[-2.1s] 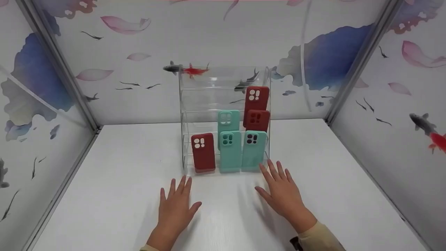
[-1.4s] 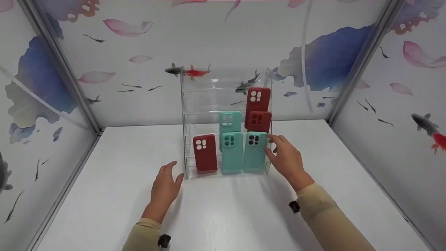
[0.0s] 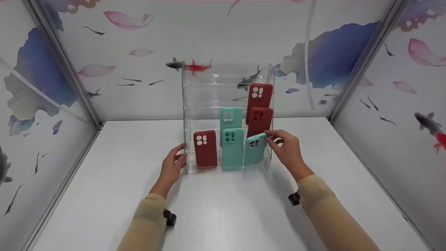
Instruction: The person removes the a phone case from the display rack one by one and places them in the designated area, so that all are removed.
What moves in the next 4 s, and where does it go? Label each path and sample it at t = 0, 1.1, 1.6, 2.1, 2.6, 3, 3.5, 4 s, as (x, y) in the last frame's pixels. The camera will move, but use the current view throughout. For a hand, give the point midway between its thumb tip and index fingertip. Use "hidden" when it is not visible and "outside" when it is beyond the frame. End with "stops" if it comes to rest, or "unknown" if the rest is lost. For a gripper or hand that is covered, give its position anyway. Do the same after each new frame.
mint green phone case: (254, 150) (230, 165) (204, 196) (200, 200) (200, 203) (199, 207) stops
right hand: (268, 136) (242, 148) (218, 171) (212, 176) (211, 179) (211, 183) stops

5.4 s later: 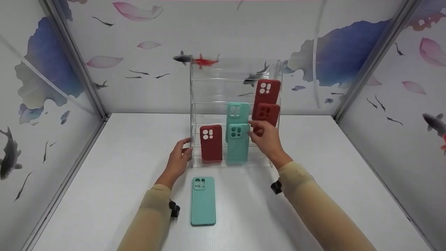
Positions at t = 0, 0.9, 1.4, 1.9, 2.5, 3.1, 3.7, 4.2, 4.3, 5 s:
mint green phone case: (238, 144) (238, 145) (238, 139) (233, 142) (229, 170) (228, 192) (228, 200) stops
right hand: (252, 128) (251, 130) (251, 125) (249, 125) (241, 147) (239, 168) (238, 177) stops

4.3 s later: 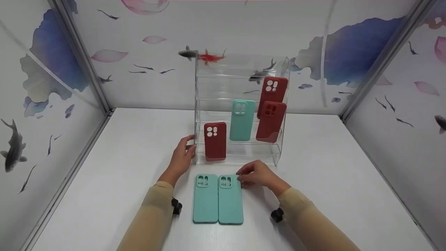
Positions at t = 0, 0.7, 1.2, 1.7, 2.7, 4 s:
right hand: (241, 177) (241, 177) (239, 165) (234, 146) (227, 126) (233, 129)

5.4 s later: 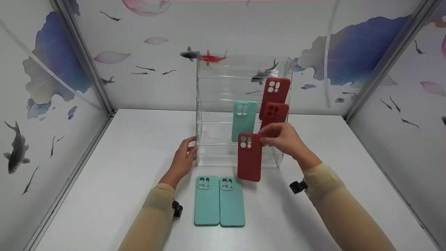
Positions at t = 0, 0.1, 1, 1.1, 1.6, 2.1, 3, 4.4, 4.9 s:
dark red phone case: (249, 158) (251, 160) (256, 187) (256, 190) (257, 199) stops
right hand: (263, 137) (264, 140) (267, 164) (267, 167) (266, 176) (265, 179) (268, 171) (288, 109) (288, 110)

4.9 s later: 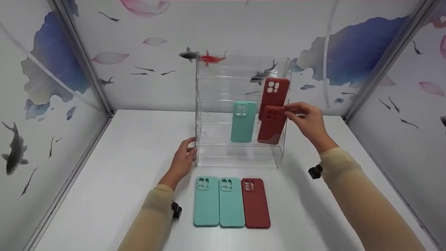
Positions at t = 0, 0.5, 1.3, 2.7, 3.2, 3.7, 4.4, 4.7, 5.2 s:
dark red phone case: (272, 125) (271, 119) (274, 150) (279, 198) stops
right hand: (288, 111) (291, 108) (289, 130) (284, 175) (283, 177) (284, 179) (269, 168) (260, 148) (260, 106)

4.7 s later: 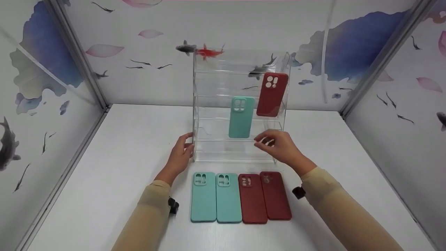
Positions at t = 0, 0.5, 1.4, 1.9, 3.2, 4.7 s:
mint green phone case: (241, 117) (241, 117) (241, 117) (242, 118) (256, 134) (298, 183)
right hand: (258, 143) (258, 101) (255, 101) (257, 103) (273, 118) (308, 161)

